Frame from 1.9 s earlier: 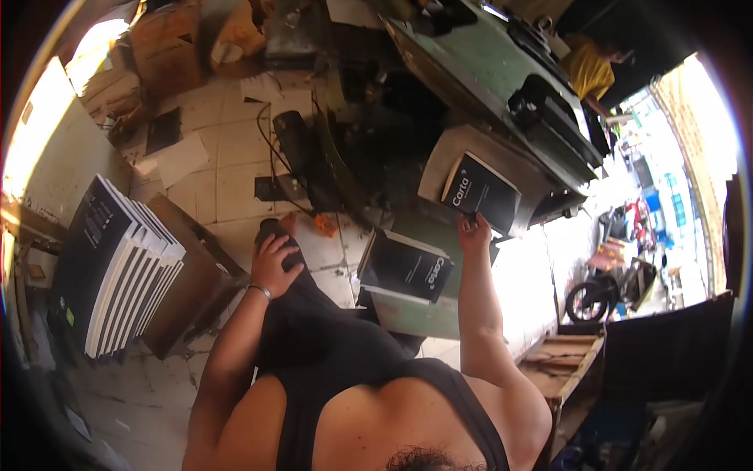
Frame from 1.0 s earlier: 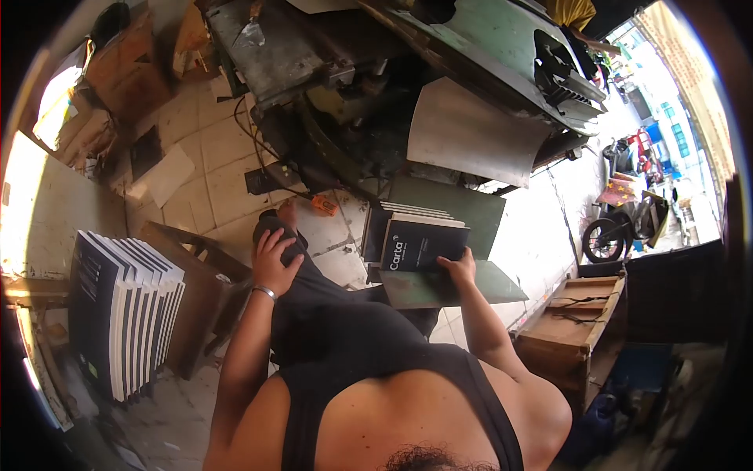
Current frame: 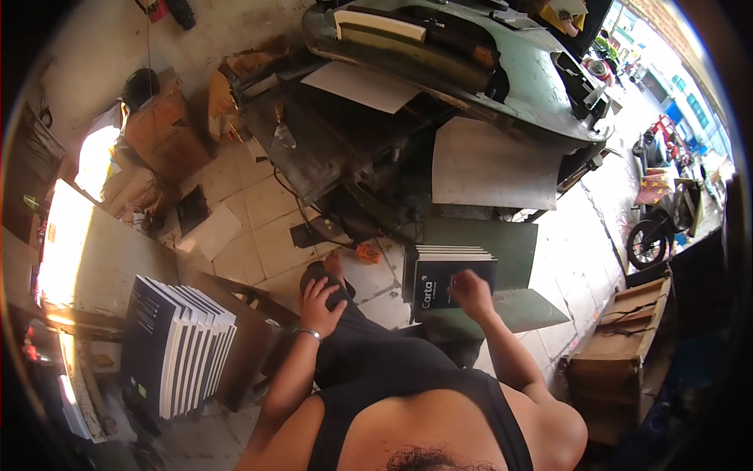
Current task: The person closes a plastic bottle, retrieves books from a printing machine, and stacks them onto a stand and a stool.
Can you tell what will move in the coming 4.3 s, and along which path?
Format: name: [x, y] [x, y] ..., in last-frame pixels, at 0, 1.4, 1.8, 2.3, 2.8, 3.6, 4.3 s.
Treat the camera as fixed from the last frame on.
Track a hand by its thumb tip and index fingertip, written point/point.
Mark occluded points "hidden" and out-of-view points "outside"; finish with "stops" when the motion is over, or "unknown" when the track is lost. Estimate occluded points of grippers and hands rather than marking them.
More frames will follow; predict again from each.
dark Carta book: [371, 59] [454, 112] [482, 125] [507, 134] [497, 186] [463, 283] [459, 282]
right hand: [447, 293]/[455, 280] [461, 98]/[455, 93] [482, 99]/[478, 91] [500, 139]/[498, 132] [500, 200]/[512, 190] [489, 270]/[506, 248] [475, 291]/[503, 264]

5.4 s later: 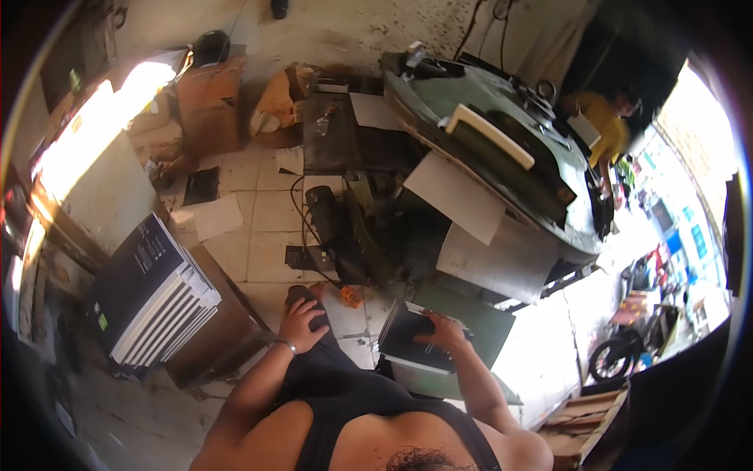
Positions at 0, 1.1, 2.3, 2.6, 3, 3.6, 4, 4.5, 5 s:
dark Carta book: [471, 171] [471, 171] [491, 283] [459, 331] [448, 350] [433, 349] [430, 349] stops
dark Carta book: hidden hidden hidden hidden [464, 175] [464, 175] [464, 175] [464, 175] [486, 190]
right hand: [415, 340]/[426, 311] [431, 316]/[438, 299] [502, 306]/[509, 293] [465, 360]/[462, 361] [455, 366]/[482, 356] [444, 363]/[469, 356] [443, 364]/[467, 356] [434, 320]/[465, 298] [493, 229]/[491, 218]

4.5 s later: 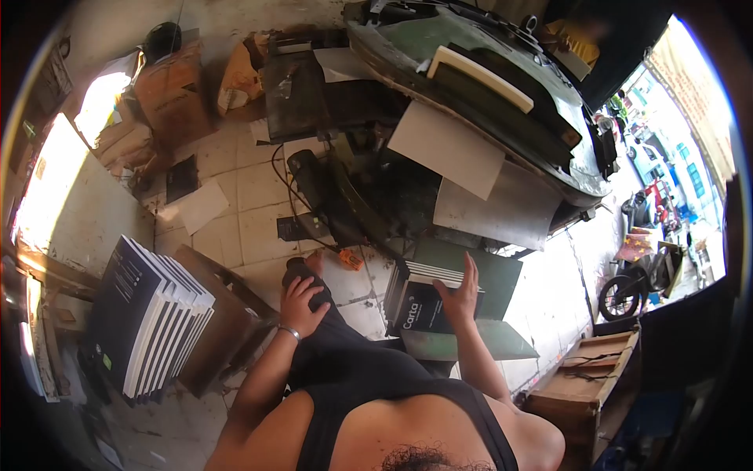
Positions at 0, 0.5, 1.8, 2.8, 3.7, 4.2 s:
dark Carta book: [461, 120] [479, 136] [507, 239] [442, 305] [427, 303] [427, 303]
right hand: [439, 281]/[469, 254] [490, 176]/[487, 163] [501, 241]/[507, 227] [464, 316]/[493, 298] [447, 296]/[463, 266] [422, 271]/[421, 269]

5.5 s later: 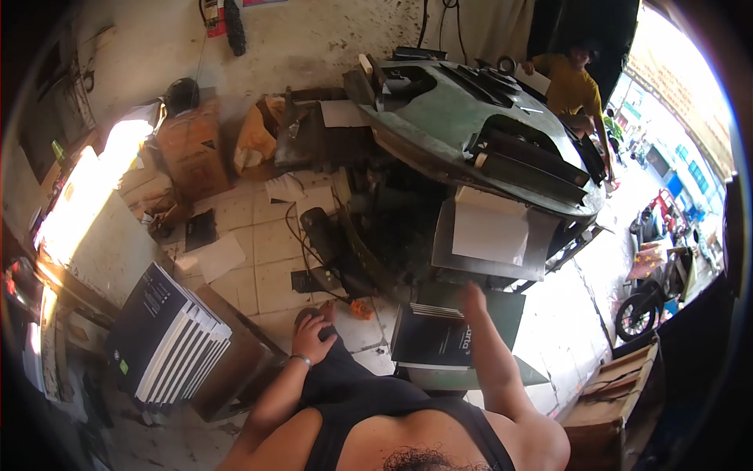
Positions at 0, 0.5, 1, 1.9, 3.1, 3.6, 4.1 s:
dark Carta book: [489, 226] [480, 280] [454, 347] [447, 346] [441, 345] [433, 348] [433, 348]
right hand: [468, 280]/[467, 280] [494, 295]/[491, 291] [490, 352]/[506, 360] [462, 361]/[486, 346] [448, 374]/[458, 368] [472, 296]/[486, 285] [470, 277]/[467, 279]

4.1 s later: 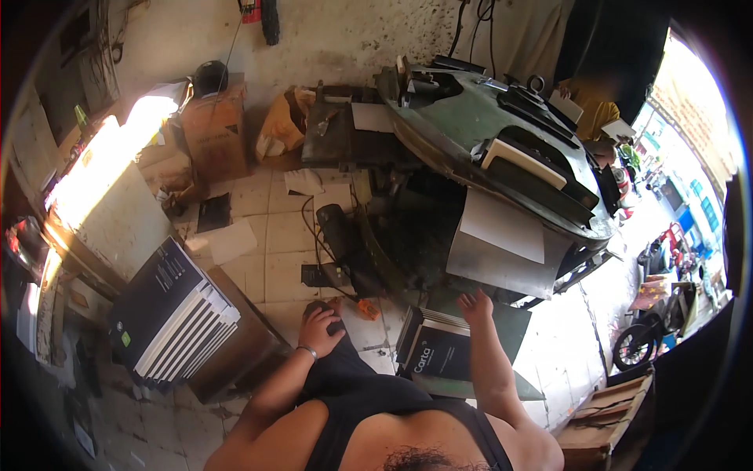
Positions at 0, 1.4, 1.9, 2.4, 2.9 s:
dark Carta book: [509, 203] [511, 268] [482, 290] [484, 320] [489, 323]
right hand: [480, 288]/[476, 290] [509, 297]/[516, 289] [491, 329]/[488, 314] [461, 372]/[497, 349] [460, 373]/[499, 347]

